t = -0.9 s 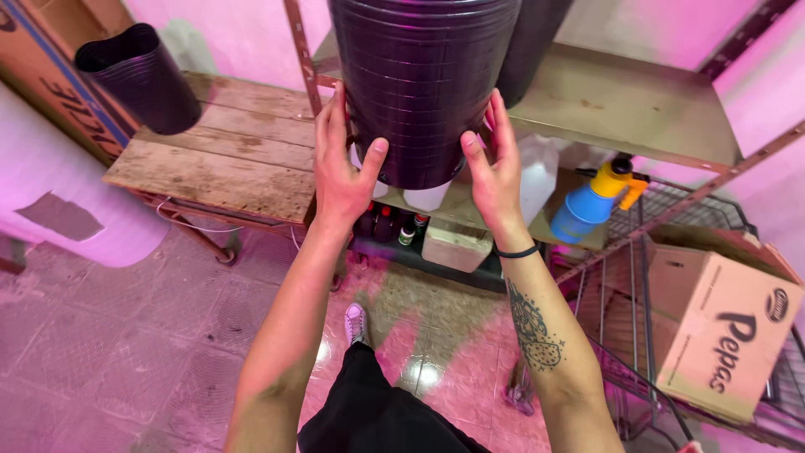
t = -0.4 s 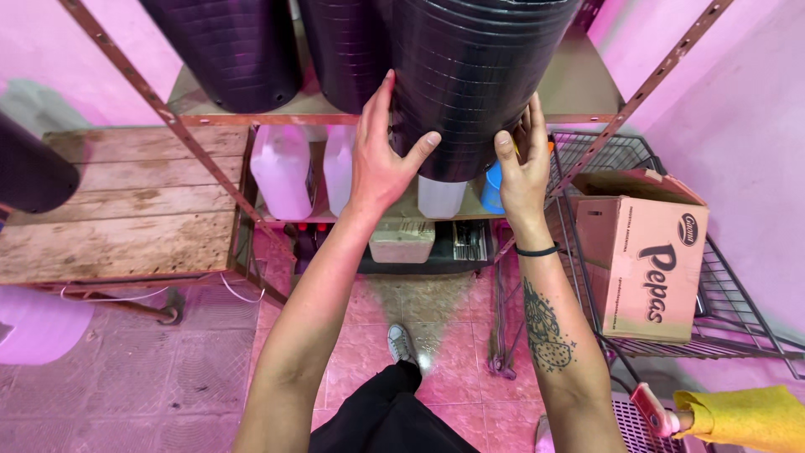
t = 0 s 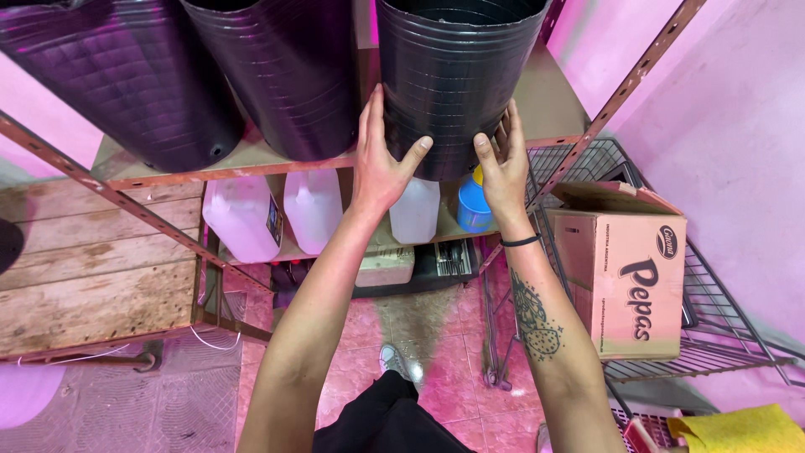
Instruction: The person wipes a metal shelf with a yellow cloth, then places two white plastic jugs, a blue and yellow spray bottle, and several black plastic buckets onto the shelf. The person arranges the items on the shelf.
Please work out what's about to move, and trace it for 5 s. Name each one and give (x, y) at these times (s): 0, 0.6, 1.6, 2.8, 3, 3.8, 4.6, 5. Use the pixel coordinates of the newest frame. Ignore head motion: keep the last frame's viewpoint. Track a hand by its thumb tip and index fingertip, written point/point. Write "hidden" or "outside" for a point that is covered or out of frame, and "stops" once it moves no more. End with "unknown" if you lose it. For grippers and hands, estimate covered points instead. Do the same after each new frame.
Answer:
black plastic bucket: (450, 82) (427, 87) stops
black plastic bucket: (9, 245) (9, 245) (9, 245) (9, 245) outside outside (134, 208) (395, 160)
left hand: (426, 139)/(376, 88) (413, 136)/(371, 85) (7, 389)/outside outside outside outside (28, 365)/outside (304, 298)/(234, 236)
right hand: (479, 138)/(510, 103) (465, 127)/(496, 93) (167, 297)/(158, 271) outside/(12, 213) (11, 212)/(22, 210) outside (143, 306)/(166, 231) (412, 284)/(465, 225)

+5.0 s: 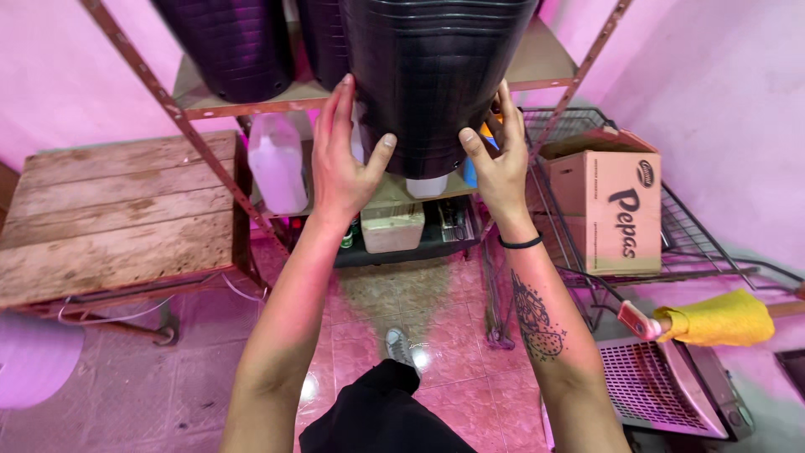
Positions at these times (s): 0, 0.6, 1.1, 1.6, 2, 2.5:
black plastic bucket: (430, 82) (567, 49) (539, 41) (520, 45) stops
left hand: (390, 137)/(346, 84) (549, 79)/(525, 23) (533, 59)/(518, 15) (515, 93)/(497, 51) (428, 225)/(399, 193) (368, 375)/(341, 337)
right hand: (464, 132)/(501, 87) (590, 81)/(627, 56) (564, 63)/(598, 36) (568, 89)/(599, 60) (571, 186)/(584, 156) (564, 311)/(559, 276)

